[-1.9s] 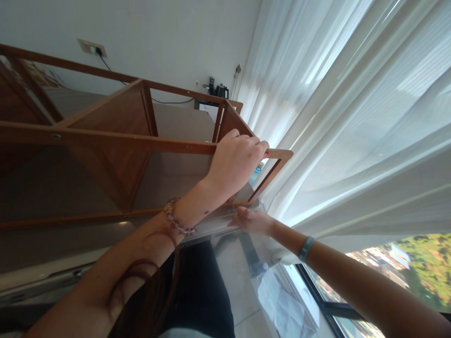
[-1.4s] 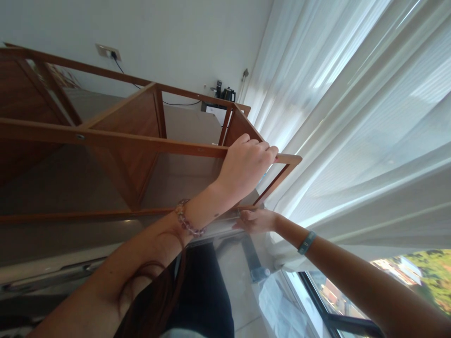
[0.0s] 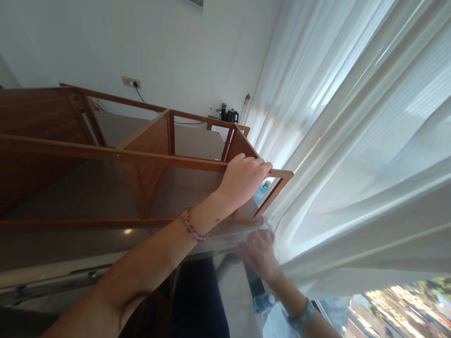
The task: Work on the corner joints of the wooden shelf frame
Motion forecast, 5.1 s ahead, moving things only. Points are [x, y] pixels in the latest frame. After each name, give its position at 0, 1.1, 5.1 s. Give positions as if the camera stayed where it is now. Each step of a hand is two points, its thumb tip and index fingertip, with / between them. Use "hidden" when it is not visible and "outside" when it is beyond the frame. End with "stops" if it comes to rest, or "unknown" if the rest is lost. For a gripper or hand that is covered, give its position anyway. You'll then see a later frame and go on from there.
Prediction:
wooden shelf frame: [149, 161] [162, 162] [177, 161]
left hand: [268, 173]/[264, 174] outside [24, 185]/[20, 175]
right hand: [239, 247]/[241, 247] [231, 203]/[246, 198] unknown

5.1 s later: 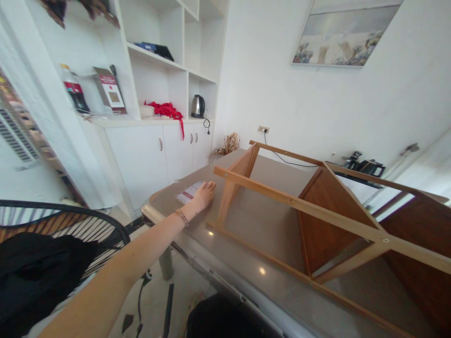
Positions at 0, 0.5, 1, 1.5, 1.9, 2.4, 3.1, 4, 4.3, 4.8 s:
small metal hex key: hidden hidden hidden hidden [221, 243] [241, 239] [241, 239] [232, 229] stops
left hand: [221, 195]/[221, 188] [220, 196]/[220, 190] [206, 220]/[207, 226] [209, 246]/[212, 248] [210, 249]/[213, 244] [209, 235]/[208, 236] [213, 233]/[211, 234] [213, 234]/[210, 235] [214, 234]/[212, 234] [216, 232]/[214, 232]

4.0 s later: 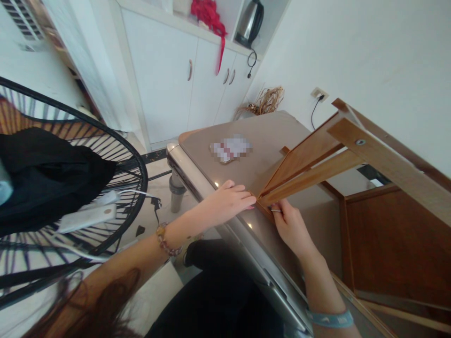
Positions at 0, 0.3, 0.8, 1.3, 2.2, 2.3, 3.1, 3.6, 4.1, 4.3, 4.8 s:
wooden shelf frame: [399, 244] [397, 244] [399, 245] [398, 246] [409, 249] [416, 247] stops
small metal hex key: [276, 210] [274, 211] [274, 210] [274, 212] [294, 235] [297, 249] hidden hidden hidden hidden hidden
left hand: [254, 209]/[247, 206] [255, 209]/[249, 207] [256, 207]/[251, 204] [258, 207]/[253, 191] [254, 204]/[254, 189] [257, 216]/[256, 191] [249, 292]/[240, 299] [246, 208]/[242, 220] [272, 278]/[259, 284] [246, 325]/[231, 325] [245, 309]/[227, 306]
right hand: [272, 204]/[266, 205] [270, 204]/[264, 205] [271, 204]/[264, 205] [270, 205]/[262, 204] [295, 223]/[294, 209] [289, 238]/[298, 219] [262, 314]/[264, 261] [242, 232]/[241, 246] [296, 264]/[269, 283] [277, 315]/[243, 309] [244, 324]/outside

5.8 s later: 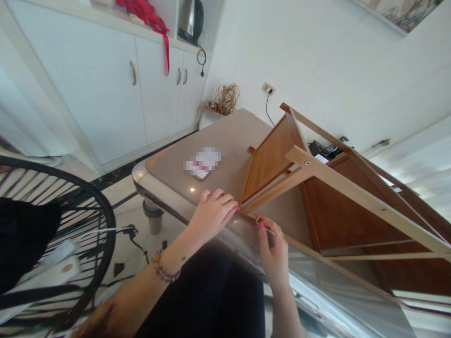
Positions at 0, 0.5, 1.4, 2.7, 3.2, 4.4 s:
wooden shelf frame: [348, 208] [343, 212] [327, 206] [332, 206] [337, 211] [340, 214]
small metal hex key: [267, 228] [259, 230] [244, 234] [241, 235] [236, 239] [233, 241]
left hand: [236, 208]/[237, 208] [231, 219]/[235, 213] [234, 232]/[234, 248] [229, 219]/[232, 216] [231, 225]/[232, 224] [226, 238]/[225, 267]
right hand: [261, 228]/[257, 225] [246, 242]/[243, 241] [238, 232]/[237, 233] [239, 234]/[243, 239] [237, 242]/[240, 245] [232, 243]/[231, 245]

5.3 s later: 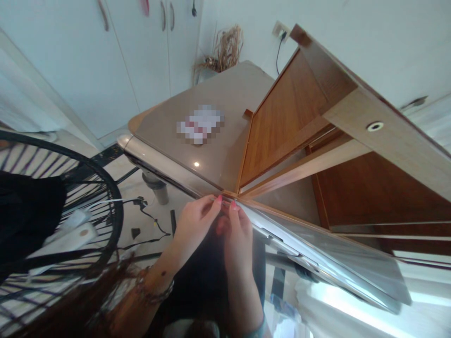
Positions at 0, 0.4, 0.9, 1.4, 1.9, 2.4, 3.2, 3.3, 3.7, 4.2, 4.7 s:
small metal hex key: [227, 201] [233, 200] [239, 205] [245, 210] [246, 210] [239, 214] [237, 211] [238, 211] [235, 208] [232, 205] [222, 203]
left hand: [223, 199]/[221, 213] [228, 197]/[221, 206] [250, 210]/[241, 211] [231, 208]/[231, 224] [237, 202]/[239, 213] [236, 200]/[234, 216] [237, 200]/[235, 206] [237, 200]/[235, 205] [234, 201]/[230, 203] [223, 193]/[224, 198] [214, 198]/[216, 210]
right hand: [234, 204]/[223, 211] [235, 207]/[232, 211] [243, 211]/[235, 217] [237, 205]/[234, 212] [238, 206]/[239, 221] [247, 215]/[244, 216] [236, 213]/[233, 217] [236, 213]/[232, 216] [236, 212]/[230, 211] [228, 208]/[220, 212] [226, 206]/[215, 219]

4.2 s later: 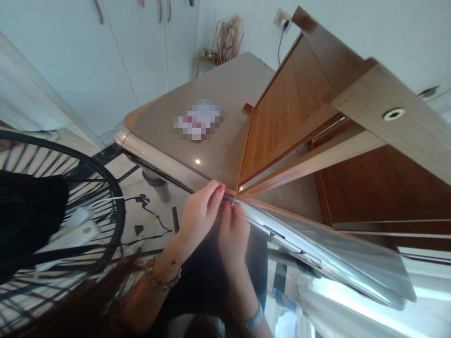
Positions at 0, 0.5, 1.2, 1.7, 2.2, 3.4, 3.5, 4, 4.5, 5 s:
small metal hex key: [232, 202] [222, 201] [228, 202] [233, 203] [246, 208] [230, 203] [229, 203] [228, 202] [236, 198] [241, 203]
left hand: [223, 191]/[224, 195] [214, 195]/[216, 208] [239, 196]/[228, 207] [226, 200]/[225, 217] [238, 201]/[234, 217] [220, 203]/[216, 219] [217, 204]/[214, 222] [219, 193]/[218, 205] [232, 192]/[221, 202] [233, 202]/[228, 211]
right hand: [228, 206]/[220, 209] [226, 203]/[215, 217] [237, 204]/[235, 211] [244, 204]/[228, 214] [242, 207]/[236, 216] [225, 206]/[223, 214] [223, 203]/[218, 212] [221, 202]/[221, 202] [230, 204]/[233, 208] [239, 203]/[230, 215]

